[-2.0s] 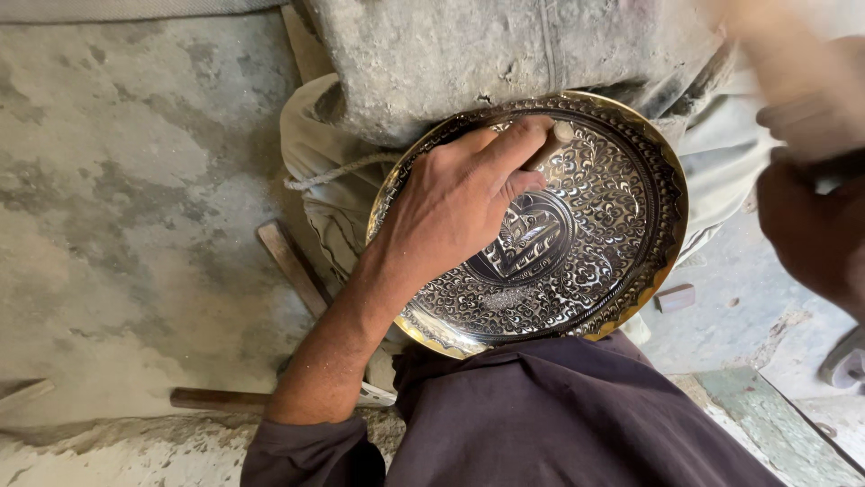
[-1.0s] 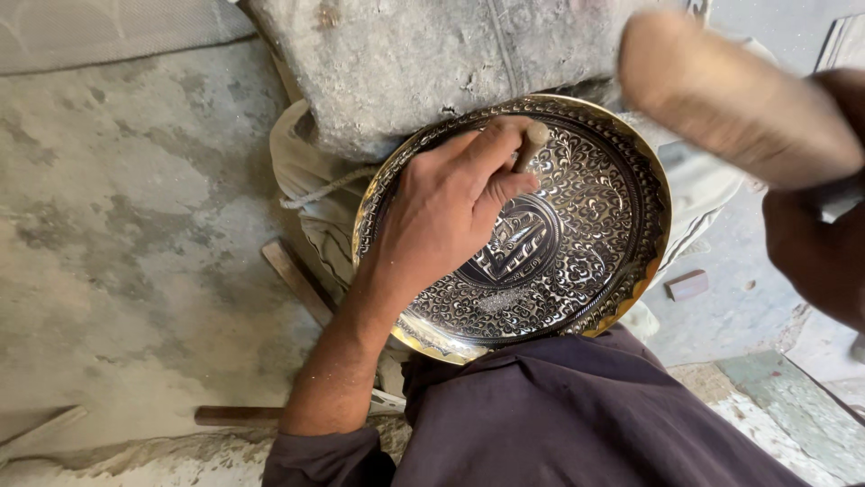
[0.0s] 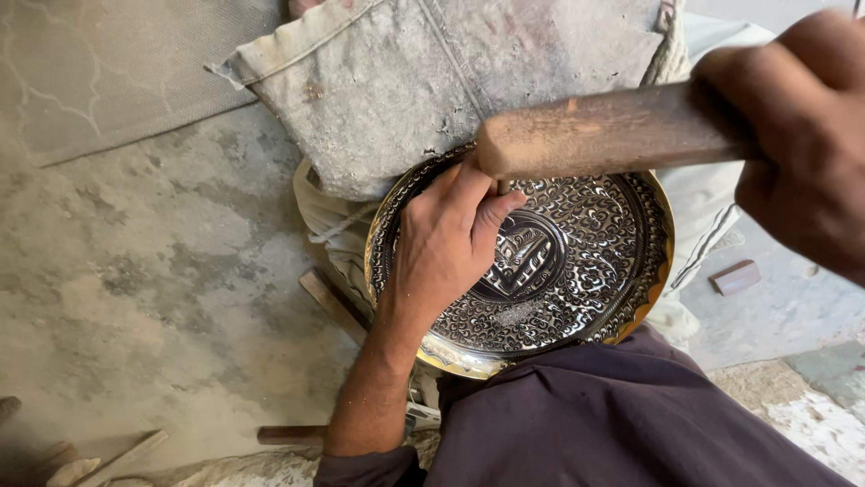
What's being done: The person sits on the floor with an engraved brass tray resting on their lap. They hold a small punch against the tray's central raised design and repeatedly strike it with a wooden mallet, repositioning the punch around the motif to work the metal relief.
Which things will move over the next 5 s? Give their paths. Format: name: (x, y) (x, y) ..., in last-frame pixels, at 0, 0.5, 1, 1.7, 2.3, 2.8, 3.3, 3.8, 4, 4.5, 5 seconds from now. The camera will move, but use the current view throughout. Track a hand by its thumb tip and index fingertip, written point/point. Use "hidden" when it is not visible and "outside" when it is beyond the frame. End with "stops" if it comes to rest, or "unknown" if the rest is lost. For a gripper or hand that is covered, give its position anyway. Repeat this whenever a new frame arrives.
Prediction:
small punch: (503, 185) (498, 185) (494, 184) (568, 185) (532, 165) (448, 179) (447, 193) (511, 171) (519, 176) stops
wooden mallet stick: (642, 129) (641, 129) (628, 132) (724, 178) (692, 162) (638, 107) (679, 84) (666, 134) (703, 97) (649, 127) (705, 64)
left hand: (520, 193)/(500, 166) (519, 192)/(502, 160) (512, 191)/(496, 168) (548, 205)/(571, 163) (525, 188)/(532, 159) (488, 192)/(469, 196) (489, 194)/(469, 202) (537, 192)/(517, 176) (542, 197)/(524, 175) stops
right hand: (765, 121)/(706, 66) (735, 117)/(707, 49) (740, 134)/(693, 66) (716, 239)/(760, 189) (705, 185)/(715, 132) (628, 105)/(633, 69) (616, 99)/(613, 65) (767, 145)/(745, 93) (794, 127)/(791, 62) (767, 135)/(734, 71) (740, 135)/(711, 54)

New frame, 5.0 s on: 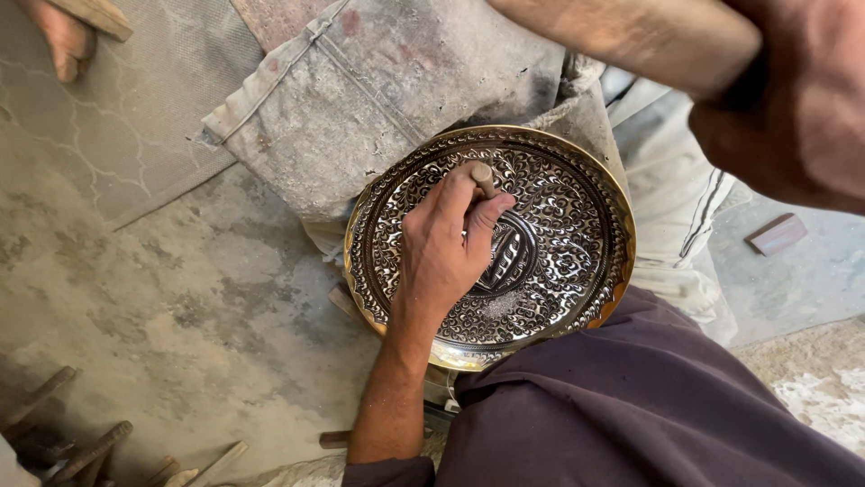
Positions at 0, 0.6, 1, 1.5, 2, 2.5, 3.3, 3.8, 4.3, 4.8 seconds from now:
small punch: (484, 180) (495, 174) (503, 175) (513, 174) (516, 180) (527, 169) (535, 167) (536, 167) (528, 168) (522, 165)
wooden mallet stick: (642, 34) (621, 82) (689, 42) (760, 42) (662, 110) (803, 49) (762, 92) (828, 118) (813, 165) (822, 101)
left hand: (508, 196)/(487, 177) (514, 193)/(498, 168) (517, 196)/(500, 163) (524, 200)/(512, 156) (527, 202)/(513, 155) (529, 197)/(523, 150) (529, 197)/(525, 153) (527, 195)/(527, 149) (522, 196)/(522, 150) (515, 192)/(515, 151)
right hand: (698, 96)/(643, 24) (706, 81)/(661, 66) (686, 92)/(647, 72) (701, 107)/(681, 74) (723, 118)/(718, 80) (736, 127)/(740, 91) (746, 147)/(747, 111) (754, 174)/(746, 140) (752, 183)/(738, 153) (710, 189)/(714, 141)

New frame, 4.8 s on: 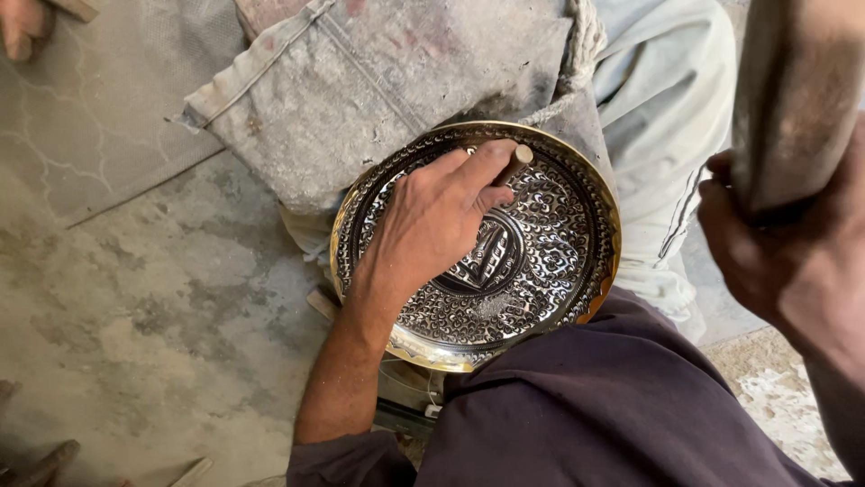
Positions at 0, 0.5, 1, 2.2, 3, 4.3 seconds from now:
small punch: (516, 161) (455, 200) (454, 239) (501, 206) (494, 211) (455, 221)
wooden mallet stick: (795, 108) (722, 69) (539, 161) (660, 86) (612, 161) (728, 112)
left hand: (508, 189)/(510, 147) (490, 202)/(471, 199) (490, 205)/(471, 209) (522, 216)/(505, 195) (511, 215)/(500, 204) (492, 230)/(470, 211)
right hand: (691, 190)/(696, 145) (712, 136)/(727, 19) (647, 143)/(583, 80) (733, 163)/(682, 96) (731, 185)/(682, 100) (727, 176)/(734, 111)

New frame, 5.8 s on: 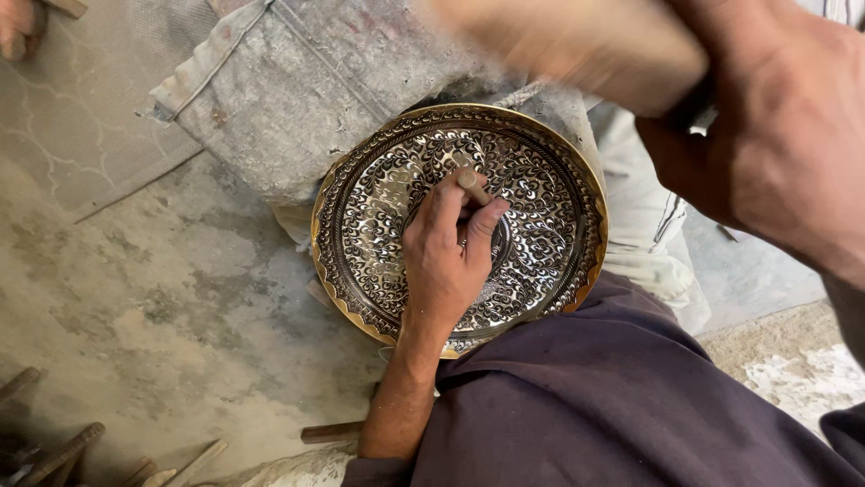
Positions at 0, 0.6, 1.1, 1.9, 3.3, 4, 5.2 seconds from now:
small punch: (473, 187) (489, 188) (491, 191) (481, 195) (534, 190) (484, 197) (296, 258)
wooden mallet stick: (581, 47) (571, 117) (628, 70) (581, 99) (699, 125) (583, 110) (646, 127)
left hand: (503, 200)/(481, 179) (511, 204)/(494, 182) (510, 204)/(493, 179) (508, 208)/(486, 195) (535, 218)/(530, 179) (509, 211)/(490, 194) (345, 249)/(313, 241)
right hand: (653, 99)/outside (690, 100)/(640, 55) (703, 102)/(675, 42) (710, 95)/(649, 52) (723, 168)/(690, 117) (690, 125)/(654, 71) (617, 163)/(645, 131)

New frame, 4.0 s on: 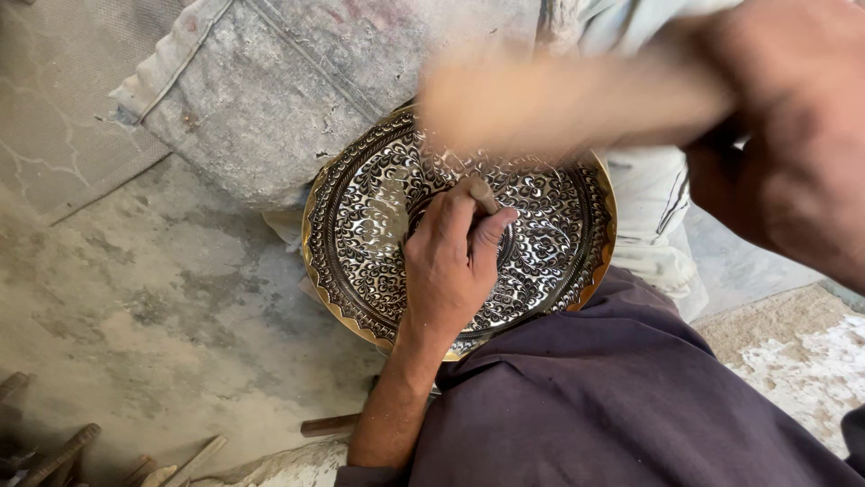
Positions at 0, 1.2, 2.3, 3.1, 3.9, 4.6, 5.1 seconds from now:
small punch: (482, 195) (286, 267) (375, 361) (551, 201) (539, 213) (553, 205) (552, 202)
wooden mallet stick: (588, 101) (649, 114) (658, 108) (778, 130) (669, 184) (725, 145) (688, 161)
left hand: (510, 209)/(489, 191) (338, 254)/(303, 248) (404, 360)/(389, 360) (550, 235)/(559, 177) (541, 237)/(559, 191) (541, 227)/(554, 189) (544, 228)/(556, 181)
right hand: (704, 117)/(667, 59) (619, 152)/(648, 118) (621, 148)/(649, 115) (704, 193)/(762, 135) (751, 200)/(730, 151) (730, 186)/(741, 120) (735, 196)/(743, 131)

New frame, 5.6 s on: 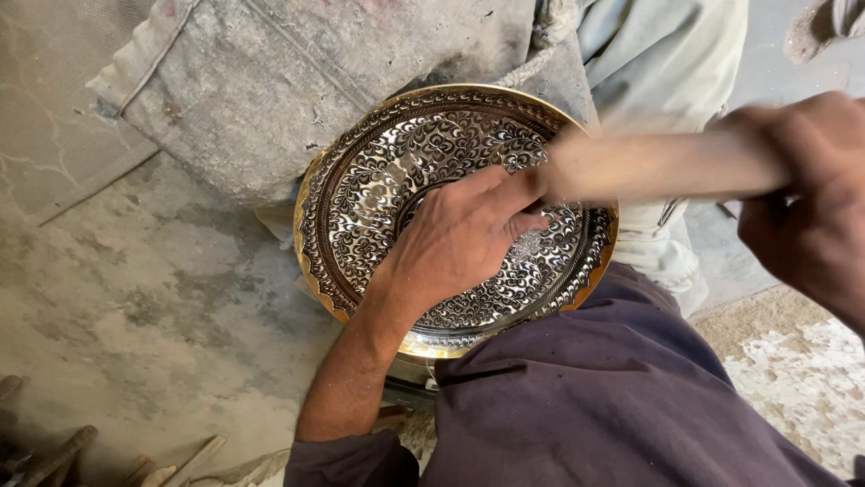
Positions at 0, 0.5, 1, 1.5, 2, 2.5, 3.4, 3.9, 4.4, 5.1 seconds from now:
small punch: (538, 202) (559, 190) (556, 185) (543, 193) (549, 186) (540, 188) (538, 182) (536, 180) (485, 168) (501, 179)
wooden mallet stick: (683, 165) (697, 155) (814, 77) (697, 128) (693, 118) (676, 127) (811, 85) (803, 80) (742, 85) (712, 71)
left hand: (542, 219)/(556, 171) (552, 216)/(561, 171) (553, 213)/(558, 164) (549, 216)/(549, 170) (548, 214)/(546, 174) (540, 211)/(541, 159) (537, 208)/(539, 159) (533, 206)/(538, 162) (512, 189)/(497, 161) (520, 197)/(508, 167)
right hand: (746, 176)/(733, 125) (762, 155)/(757, 116) (765, 135)/(773, 82) (771, 120)/(774, 73) (743, 135)/(766, 71) (752, 125)/(746, 73) (734, 145)/(769, 63) (756, 127)/(753, 83) (726, 126)/(720, 83) (747, 125)/(734, 74)

